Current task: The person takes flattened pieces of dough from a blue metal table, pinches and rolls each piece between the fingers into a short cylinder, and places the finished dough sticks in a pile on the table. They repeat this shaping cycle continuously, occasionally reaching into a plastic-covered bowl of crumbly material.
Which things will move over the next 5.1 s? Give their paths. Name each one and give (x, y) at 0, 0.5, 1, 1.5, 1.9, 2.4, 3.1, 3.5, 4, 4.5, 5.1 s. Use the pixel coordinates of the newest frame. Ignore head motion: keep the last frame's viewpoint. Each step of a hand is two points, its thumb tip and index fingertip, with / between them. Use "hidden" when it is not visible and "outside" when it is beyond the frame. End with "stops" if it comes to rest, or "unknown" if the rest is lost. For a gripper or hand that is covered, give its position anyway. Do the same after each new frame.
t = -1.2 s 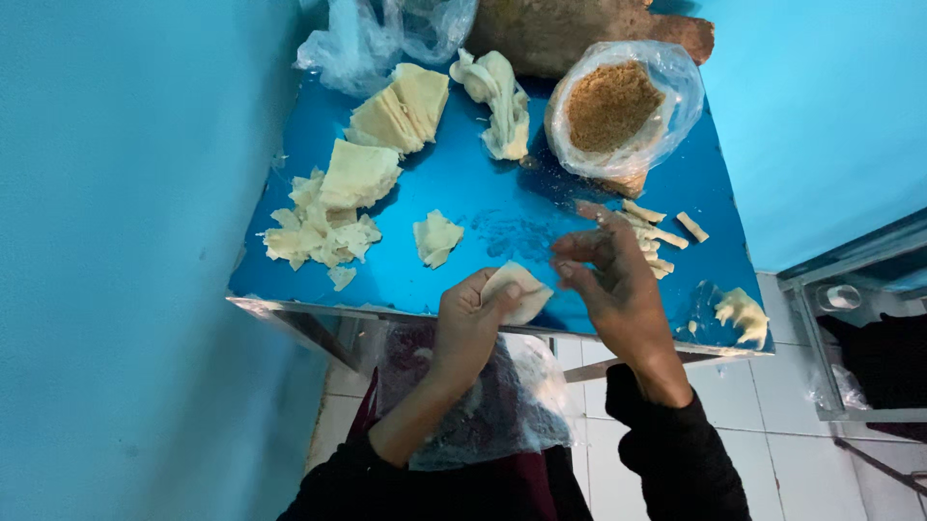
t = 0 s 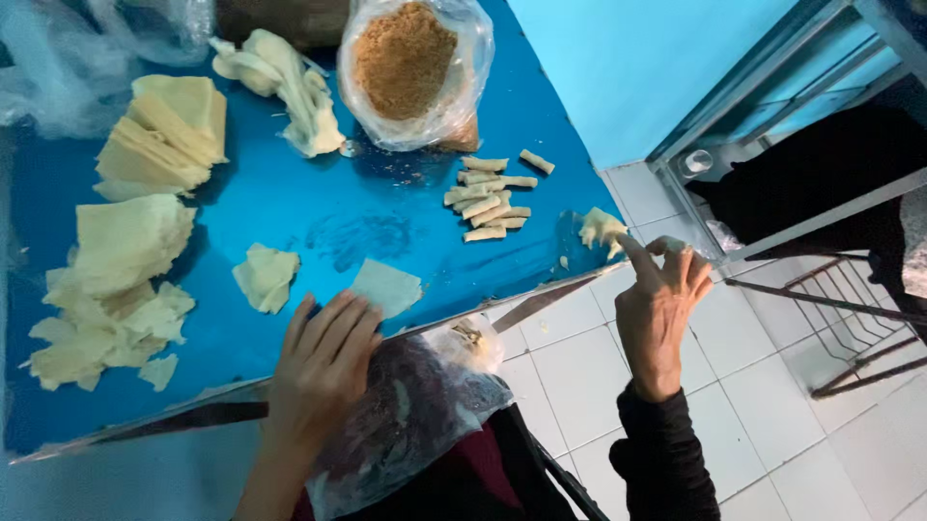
thin pale dough wrapper: (385, 288) (385, 288) (385, 288) (385, 288) (385, 288) (385, 288) (373, 274) (381, 269) stops
pinch of brown crumbly filling: hidden hidden hidden hidden hidden (402, 132) (374, 280) stops
left hand: (379, 340)/(376, 314) (381, 334)/(373, 305) (378, 328)/(368, 298) (379, 324)/(369, 296) (355, 313)/(340, 293) (344, 295)/(323, 289) (342, 288)/(332, 295) (356, 281)/(348, 279) (350, 297)/(352, 272) (363, 286)/(363, 280) (362, 290)/(362, 285)
right hand: (649, 280)/(618, 239) (511, 268)/(461, 252) (427, 244)/(383, 228) (412, 70)/(396, 55) (379, 80)/(379, 52) (400, 128)/(396, 95) (405, 269)/(391, 248) (418, 260)/(396, 226) (417, 266)/(392, 227) (416, 260)/(390, 222) (419, 262)/(385, 224)

